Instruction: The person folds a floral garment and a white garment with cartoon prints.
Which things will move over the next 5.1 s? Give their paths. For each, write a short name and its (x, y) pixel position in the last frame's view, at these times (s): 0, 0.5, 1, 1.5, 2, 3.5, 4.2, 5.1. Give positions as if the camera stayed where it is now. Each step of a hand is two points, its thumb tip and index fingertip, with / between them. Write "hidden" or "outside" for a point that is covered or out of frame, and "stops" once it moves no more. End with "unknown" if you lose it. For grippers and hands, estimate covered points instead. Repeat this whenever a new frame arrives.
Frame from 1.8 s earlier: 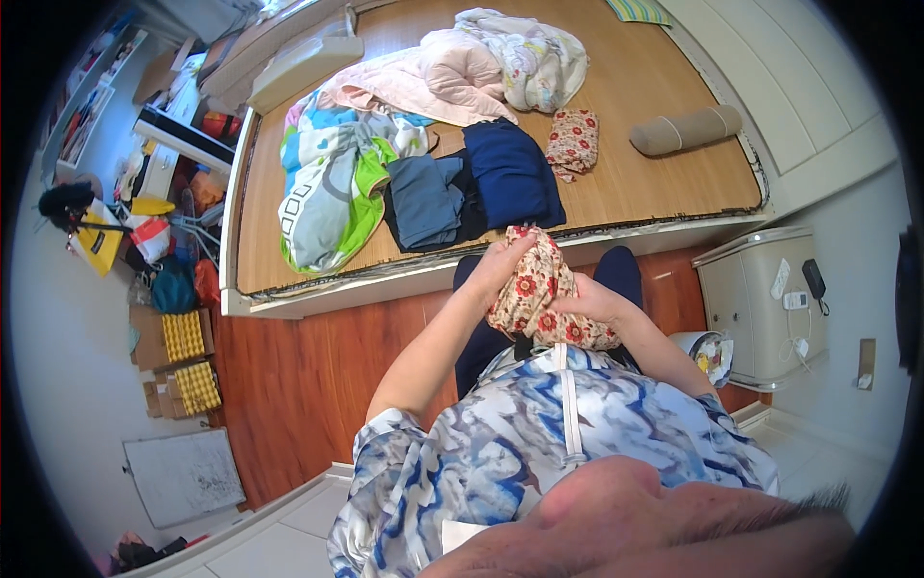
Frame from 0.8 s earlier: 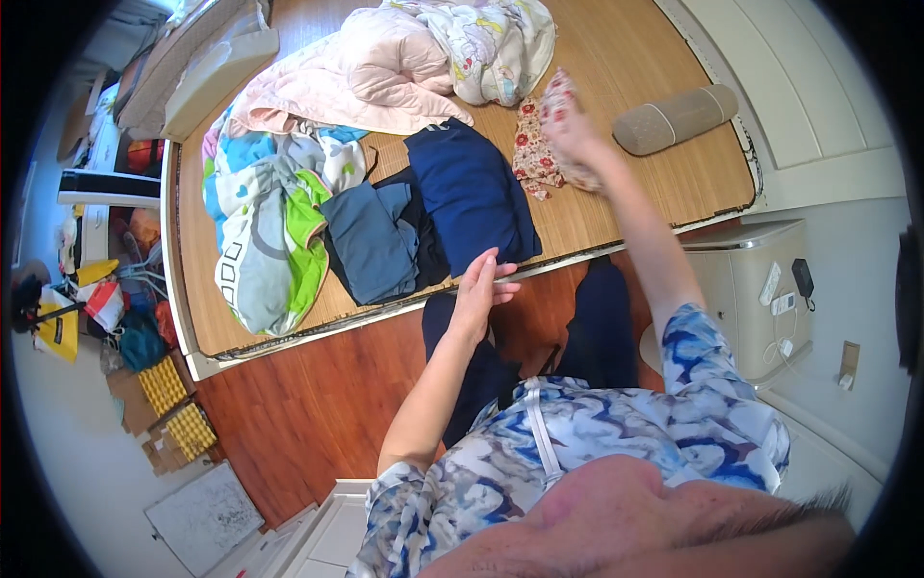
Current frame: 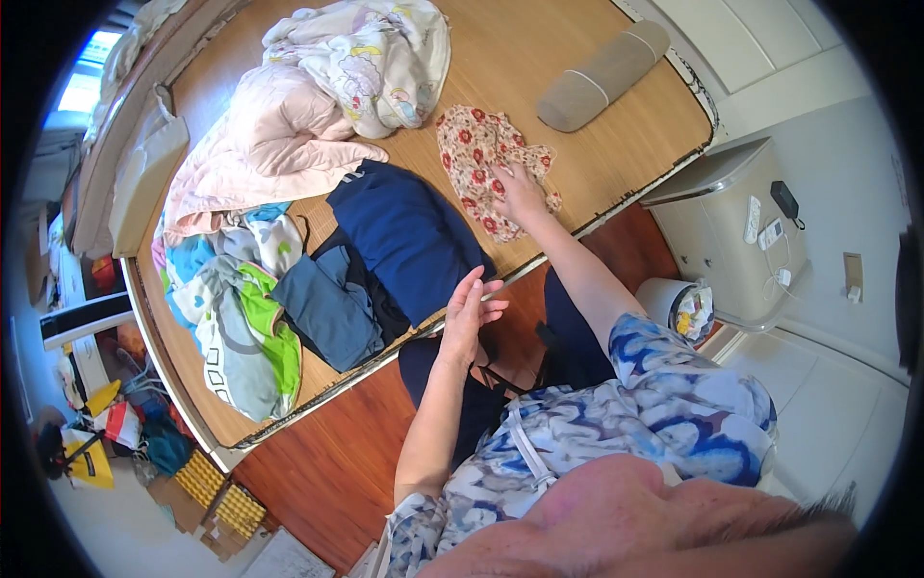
red floral garment: (488, 166) (530, 176) (530, 176) (530, 176) (529, 171) (644, 86) stops
rolled tan mat: (602, 77) (589, 75) (607, 72) (596, 70) outside stops
folded navy garment: (407, 238) (407, 238) (407, 238) (407, 238) (407, 238) (602, 128) (611, 117) (611, 117)
grey-blue and black folded clothes: (335, 303) (335, 303) (335, 303) (335, 303) (335, 303) (335, 303) (378, 264) (554, 154)
left hand: (476, 282)/(482, 270) (529, 240)/(523, 220) (542, 245)/(544, 234) (519, 265)/(528, 256) (447, 245)/(414, 229) (449, 250)/(430, 239) (408, 287)/(387, 287) (445, 253)/(433, 239)
right hand: (495, 201)/(493, 167) (543, 135)/(558, 104) (598, 139)/(597, 114) (608, 117)/(614, 119) (522, 176)/(556, 139) (592, 150)/(587, 130) (406, 279)/(416, 249) (474, 157)/(469, 129)

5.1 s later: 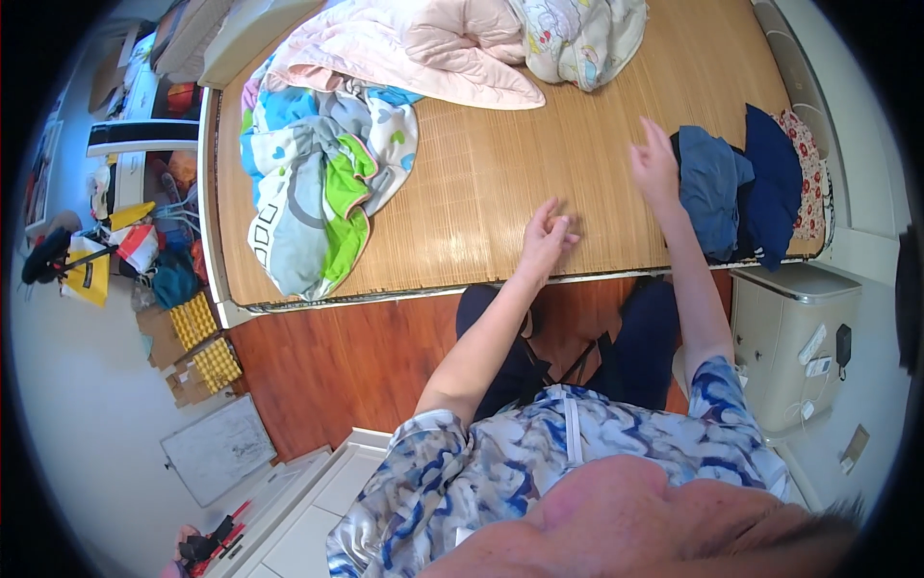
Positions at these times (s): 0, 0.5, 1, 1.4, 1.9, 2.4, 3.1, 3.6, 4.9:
pink quilt: (419, 48) (388, 57) (406, 54) (422, 84) (434, 147) (411, 154) (358, 184) (342, 135) (336, 254)
white cartoon-print garment: (580, 38) (580, 38) (580, 38) (580, 38) (580, 38) (580, 38) (582, 24) (575, 69) (538, 239)
left hand: (566, 218)/(556, 199) (476, 252)/(476, 233) (443, 305)/(446, 293) (477, 278)/(483, 265) (468, 254)/(500, 244) (318, 226)/(328, 198) (430, 236)/(394, 201) (355, 180)/(335, 140) (426, 286)/(441, 265)
right hand: (635, 144)/(643, 118) (463, 27)/outside (487, 64)/(493, 55) (520, 157)/(519, 141) (464, 241)/(470, 237) (365, 272)/(354, 256) (626, 117)/(636, 75) (595, 176)/(584, 151) (540, 357)/(535, 332)

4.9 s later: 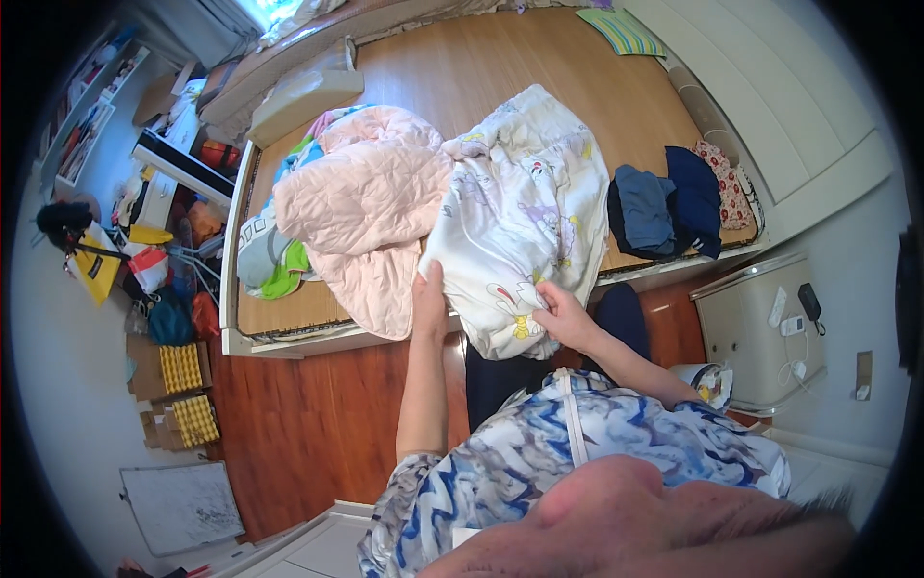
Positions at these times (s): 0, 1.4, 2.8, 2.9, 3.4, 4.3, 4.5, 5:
white cartoon-print garment: (520, 217) (447, 178) (524, 266) (527, 264) (541, 144) (508, 273) (520, 281) (523, 267)
left hand: (440, 262)/(450, 254) (203, 262)/(209, 223) (451, 310)/(444, 293) (445, 308)/(441, 292) (325, 63)/(350, 46) (423, 349)/(408, 328) (423, 367)/(404, 335) (404, 267)/(410, 260)
right hand: (532, 314)/(525, 293) (651, 106)/(647, 68) (622, 265)/(617, 269) (609, 268)/(614, 264) (778, 160)/(771, 138) (607, 306)/(599, 293) (650, 297)/(647, 285) (649, 222)/(647, 209)

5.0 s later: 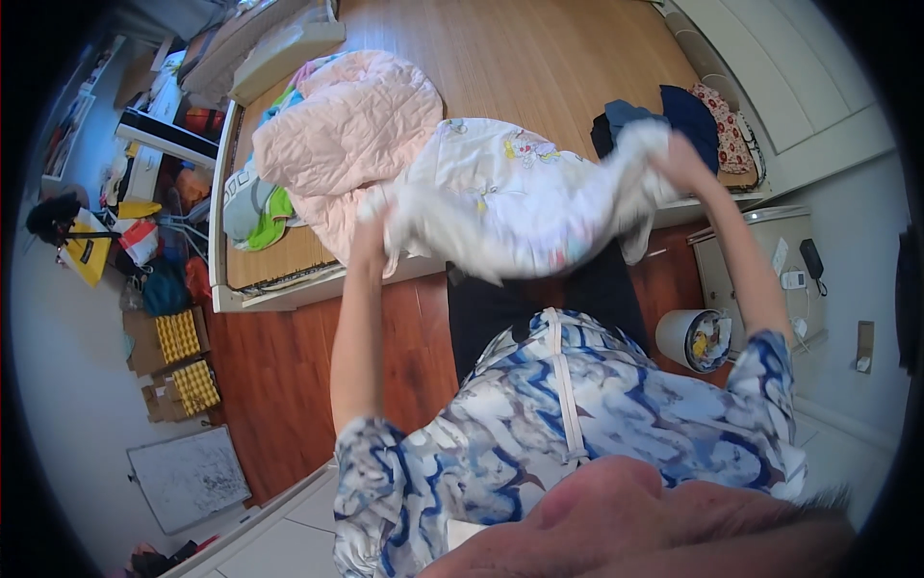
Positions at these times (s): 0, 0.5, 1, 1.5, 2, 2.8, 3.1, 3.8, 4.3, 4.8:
white cartoon-print garment: (517, 202) (514, 56) (534, 193) (532, 185) (528, 200) (528, 198) (523, 198) (541, 209) (563, 202) (516, 204)
left hand: (389, 198)/(396, 192) (266, 135)/(284, 107) (384, 266)/(391, 273) (516, 315)/(499, 320) (429, 267)/(417, 272) (442, 259)/(450, 256) (478, 253)/(481, 246) (443, 261)/(462, 272) (473, 235)/(486, 233) (370, 209)/(384, 195)
right hand: (648, 156)/(645, 143) (719, 92)/(725, 69) (677, 198)/(689, 188) (488, 259)/(485, 242) (523, 319)/(518, 320) (513, 304)/(497, 299) (506, 327)/(497, 323) (521, 229)/(523, 211) (508, 239)/(513, 230) (550, 157)/(550, 156)

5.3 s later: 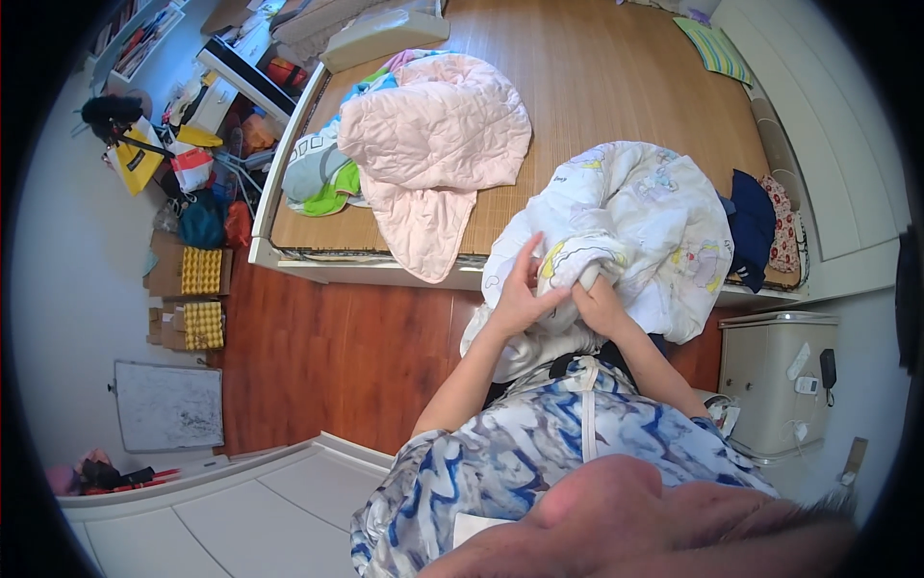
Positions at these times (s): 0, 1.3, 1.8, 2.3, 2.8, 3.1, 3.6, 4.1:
white cartoon-print garment: (606, 246) (615, 244) (613, 238) (616, 243) (620, 260) (619, 258) (612, 254) (606, 242)
left hand: (567, 290)/(547, 239) (535, 259)/(541, 242) (551, 269)/(547, 248) (572, 311)/(583, 287) (534, 305)/(546, 283) (538, 305)/(547, 271) (550, 332)/(544, 279) (470, 298)/(473, 285)
right hand: (570, 280)/(562, 261) (557, 288)/(560, 255) (538, 300)/(555, 242) (583, 295)/(558, 256) (578, 311)/(576, 293) (591, 295)/(584, 281) (615, 264)/(606, 245) (684, 223)/(682, 206)

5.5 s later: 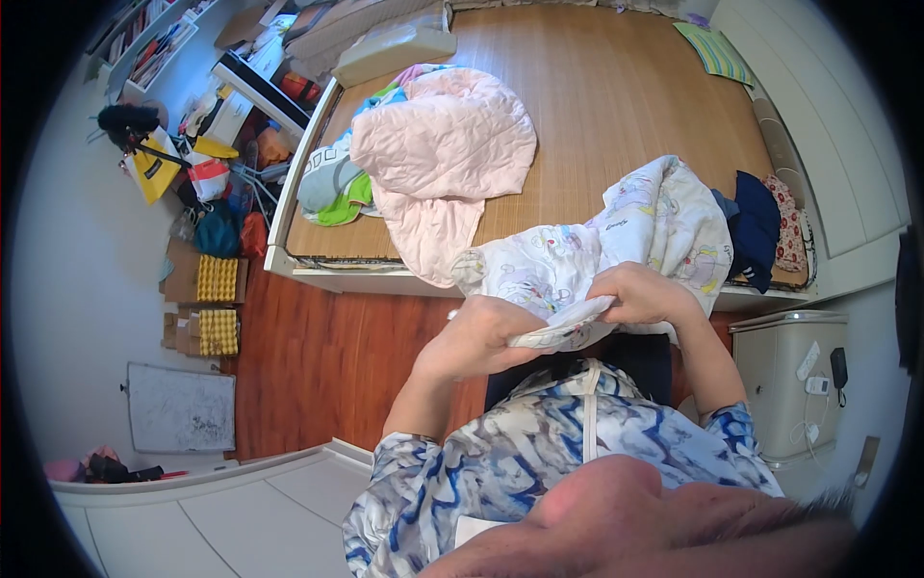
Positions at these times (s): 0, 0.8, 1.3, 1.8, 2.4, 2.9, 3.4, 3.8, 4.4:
left hand: (540, 348)/(541, 335) (515, 321)/(515, 306) (513, 323)/(512, 306) (517, 332)/(514, 316) (528, 357)/(527, 347) (535, 379)/(538, 367) (534, 391)/(533, 381) (538, 387)/(544, 380) (485, 285)/(494, 249)
right hand: (605, 318)/(595, 306) (604, 259)/(607, 241) (572, 285)/(565, 265) (580, 279)/(574, 263) (630, 258)/(624, 255) (687, 236)/(686, 242) (594, 279)/(573, 284) (603, 296)/(594, 299) (684, 203)/(679, 190)

